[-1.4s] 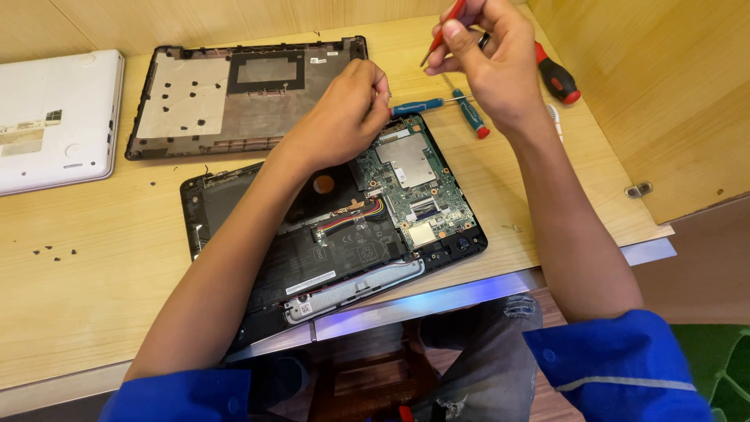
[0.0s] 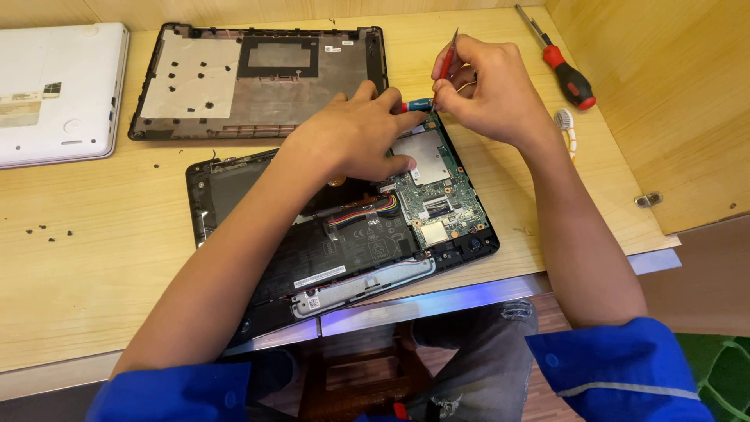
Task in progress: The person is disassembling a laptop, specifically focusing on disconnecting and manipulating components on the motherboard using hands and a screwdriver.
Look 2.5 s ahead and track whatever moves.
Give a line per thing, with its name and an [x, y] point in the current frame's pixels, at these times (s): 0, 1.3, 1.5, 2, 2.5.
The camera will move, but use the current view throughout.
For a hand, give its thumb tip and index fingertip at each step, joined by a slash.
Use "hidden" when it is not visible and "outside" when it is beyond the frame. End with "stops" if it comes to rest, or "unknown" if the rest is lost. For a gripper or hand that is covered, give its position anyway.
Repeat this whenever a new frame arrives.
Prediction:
small red precision screwdriver: [446, 66] [443, 70] [441, 70] [437, 73] [431, 84]
left hand: [412, 165]/[423, 118] [418, 166]/[421, 117] [415, 166]/[421, 117] [424, 79]/[443, 45] [428, 64]/[445, 61]
right hand: [442, 86]/[444, 82] [438, 88]/[441, 85] [436, 87]/[440, 84] [428, 88]/[451, 94] [427, 90]/[429, 81]

